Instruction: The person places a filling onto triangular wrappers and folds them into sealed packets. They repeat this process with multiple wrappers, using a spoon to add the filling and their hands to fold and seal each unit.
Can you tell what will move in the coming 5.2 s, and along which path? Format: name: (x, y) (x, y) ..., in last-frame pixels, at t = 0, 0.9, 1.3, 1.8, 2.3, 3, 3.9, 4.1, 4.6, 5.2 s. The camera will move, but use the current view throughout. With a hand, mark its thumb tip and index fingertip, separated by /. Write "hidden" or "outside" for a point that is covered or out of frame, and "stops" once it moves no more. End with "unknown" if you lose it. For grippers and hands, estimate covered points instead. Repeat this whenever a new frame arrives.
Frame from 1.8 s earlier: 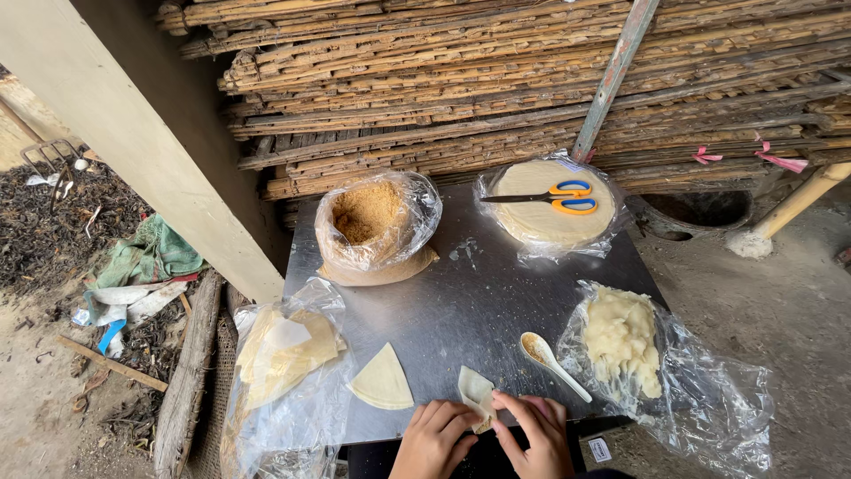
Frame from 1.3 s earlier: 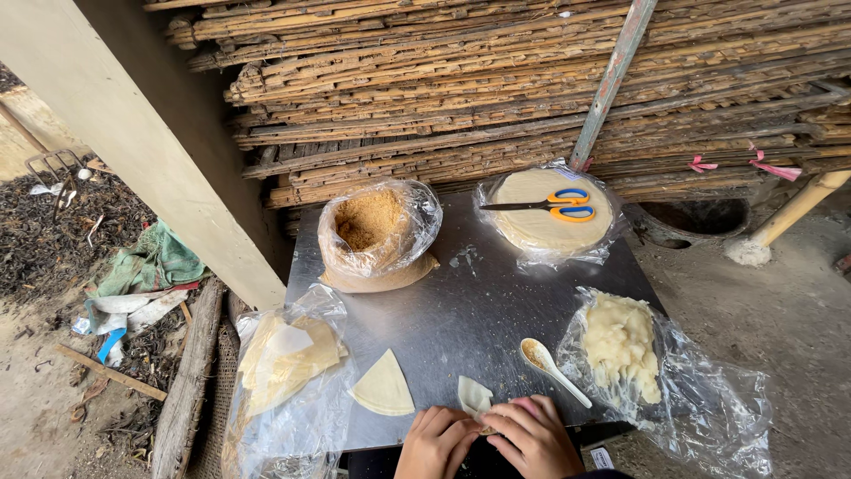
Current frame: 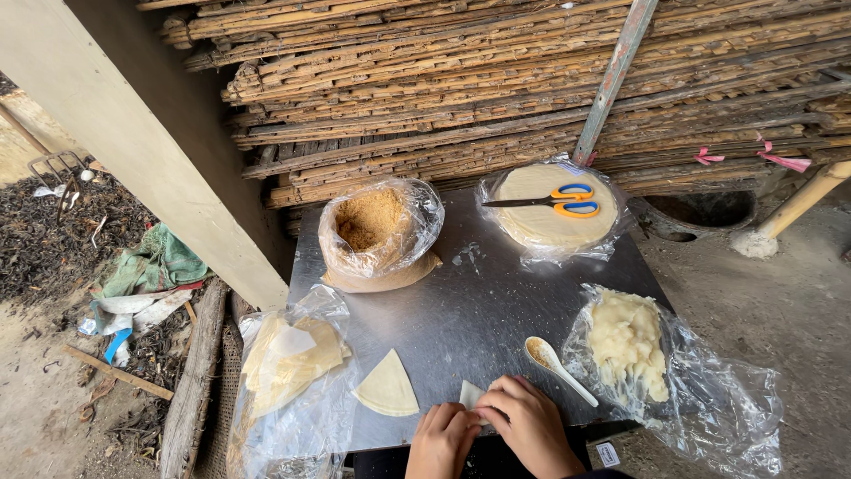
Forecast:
triangular wrapper: (472, 398) (471, 398) (470, 393) (467, 392) (469, 390) (471, 394) (463, 393) (473, 384) (459, 443) hidden
left hand: (477, 430)/(474, 417) (474, 421)/(470, 414) (472, 414)/(467, 401) (465, 413)/(465, 399) (466, 406)/(462, 396) (465, 411)/(463, 401) (462, 405)/(462, 387) (466, 395)/(465, 373) (446, 457)/(447, 436) outside
right hand: (481, 409)/(486, 405) (484, 418)/(478, 408) (485, 414)/(476, 401) (481, 409)/(475, 394) (484, 413)/(475, 391) (474, 413)/(476, 397) (474, 398)/(471, 379) (486, 400)/(486, 367) (526, 427)/(528, 412) (546, 437)/(551, 430)

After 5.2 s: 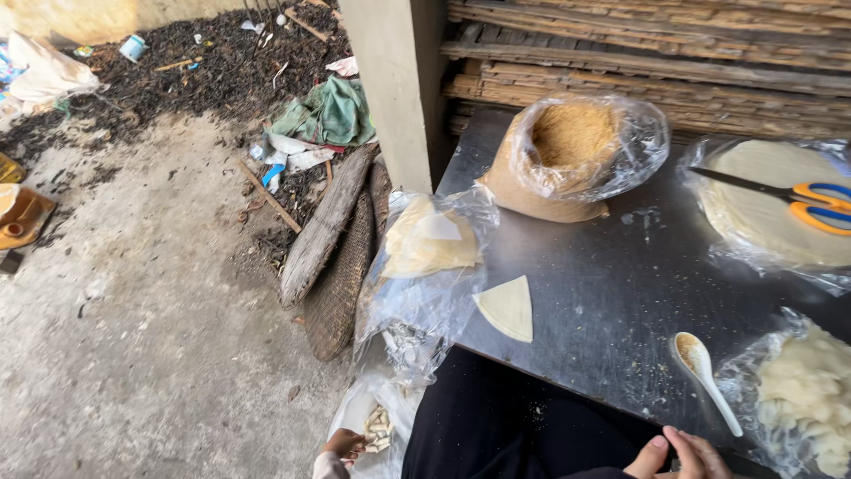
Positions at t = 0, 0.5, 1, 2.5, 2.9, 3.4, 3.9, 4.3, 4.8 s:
triangular wrapper: (508, 309) (508, 309) (516, 308) (615, 289) (614, 291) (615, 290) (620, 292) (628, 290) (628, 290)
triangular wrapper: hidden hidden hidden (545, 364) (553, 367) (549, 365) (555, 365) (573, 365) (580, 377)
left hand: (379, 426)/(379, 434) (420, 420)/(417, 421) (513, 343)/(521, 321) (529, 360)/(537, 349) (543, 369)/(551, 361) (533, 369)/(549, 360) (545, 370)/(549, 362) (560, 366)/(557, 359) (575, 361)/(569, 353)
right hand: (666, 439)/(676, 436) (660, 426)/(664, 421) (607, 410)/(607, 394) (611, 323)/(613, 306) (626, 319)/(633, 315) (612, 320)/(620, 316) (600, 330)/(610, 325) (597, 334)/(613, 323) (625, 363)/(632, 333)

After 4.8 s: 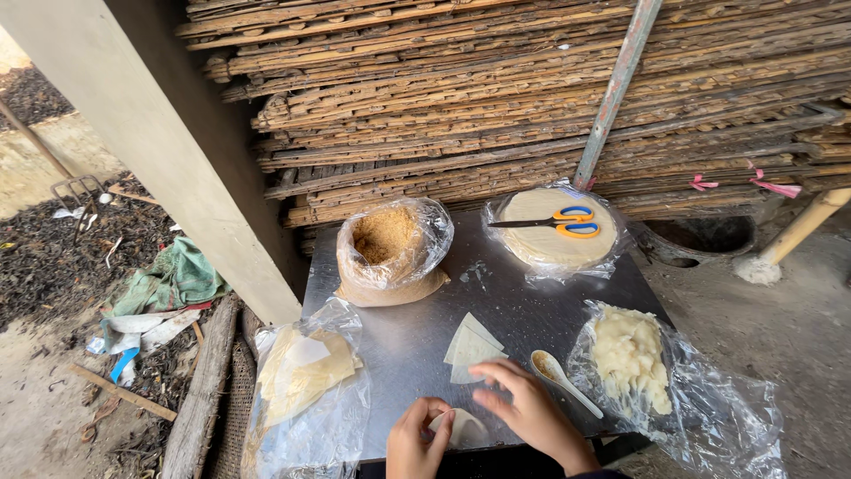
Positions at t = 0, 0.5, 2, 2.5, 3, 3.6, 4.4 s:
triangular wrapper: (461, 427) (470, 354) (483, 387) stops
left hand: (449, 415)/(443, 410) (456, 390)/(457, 381) (477, 408)/(475, 391) (475, 407)/(469, 394) (476, 406)/(467, 386) (476, 400)/(462, 376) (469, 397)/(460, 376)
right hand: (474, 397)/(471, 369) (492, 368)/(489, 359) (637, 426)/(615, 397) (633, 408)/(616, 375) (633, 411)/(625, 384) (505, 376)/(475, 355) (508, 379)/(467, 355)

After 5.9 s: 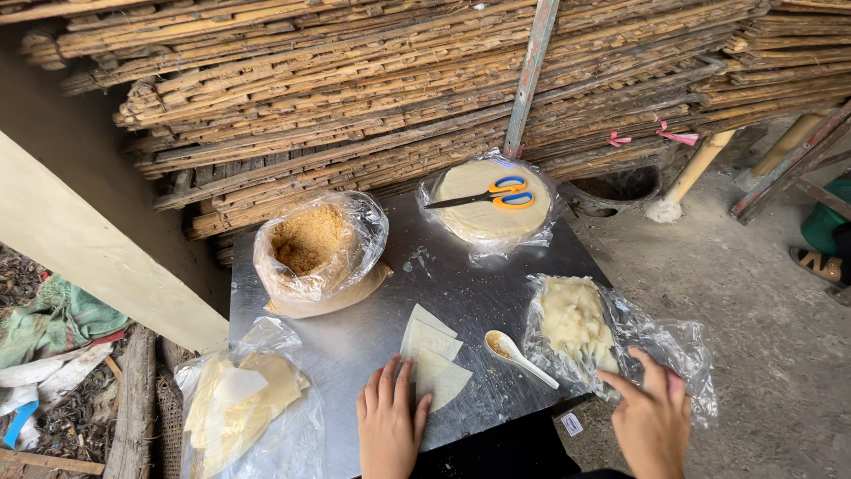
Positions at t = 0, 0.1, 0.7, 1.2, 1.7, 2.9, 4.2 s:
white soup spoon: (517, 357) (517, 357) (517, 357) (517, 357) (517, 357) hidden (425, 273)
left hand: (429, 394)/(404, 360) (430, 395)/(403, 357) (425, 390)/(405, 360) (423, 391)/(405, 364) (422, 392)/(404, 365) (421, 393)/(402, 364) (425, 410)/(424, 405)
right hand: (627, 401)/(605, 372) (639, 391)/(617, 365) (462, 354)/(421, 333) (447, 341)/(411, 318) (440, 342)/(408, 317) (436, 324)/(417, 310) (465, 261)/(467, 260)

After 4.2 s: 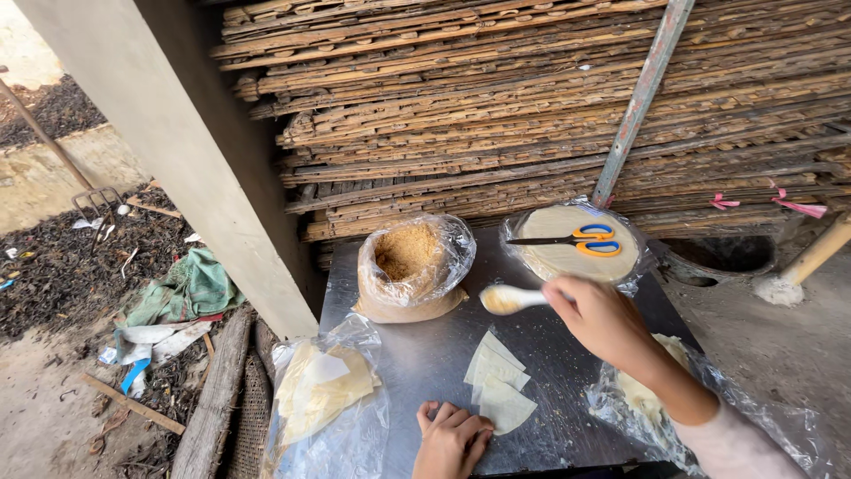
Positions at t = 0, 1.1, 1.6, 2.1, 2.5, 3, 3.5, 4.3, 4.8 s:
white soup spoon: (521, 298) (451, 271) (519, 411) (516, 406) (518, 405) (520, 405) (553, 380) stops
right hand: (551, 296)/(553, 295) (475, 264)/(478, 271) (542, 406)/(545, 405) (538, 411)/(538, 400) (543, 414)/(540, 400) (545, 413)/(544, 400) (571, 391)/(571, 385) (519, 420)/(516, 401) (507, 445)/(504, 420)

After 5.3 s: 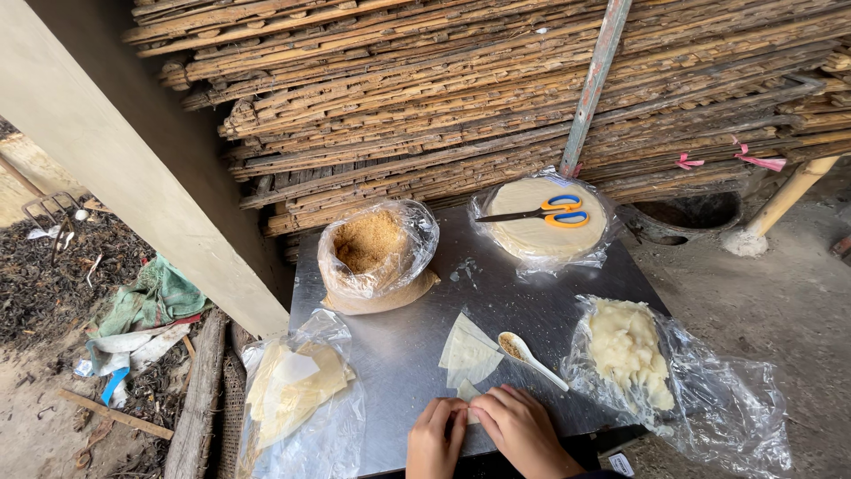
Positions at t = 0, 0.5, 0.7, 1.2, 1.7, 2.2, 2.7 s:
left hand: (464, 412)/(463, 407) (468, 417)/(468, 409) (466, 412)/(465, 405) (467, 407)/(465, 400) (463, 403)/(462, 395) (462, 406)/(460, 384) (463, 407)/(459, 379)
right hand: (478, 410)/(480, 407) (478, 422)/(478, 405) (481, 413)/(477, 401) (482, 413)/(474, 393) (478, 411)/(472, 393) (478, 403)/(470, 385) (481, 399)/(469, 372)

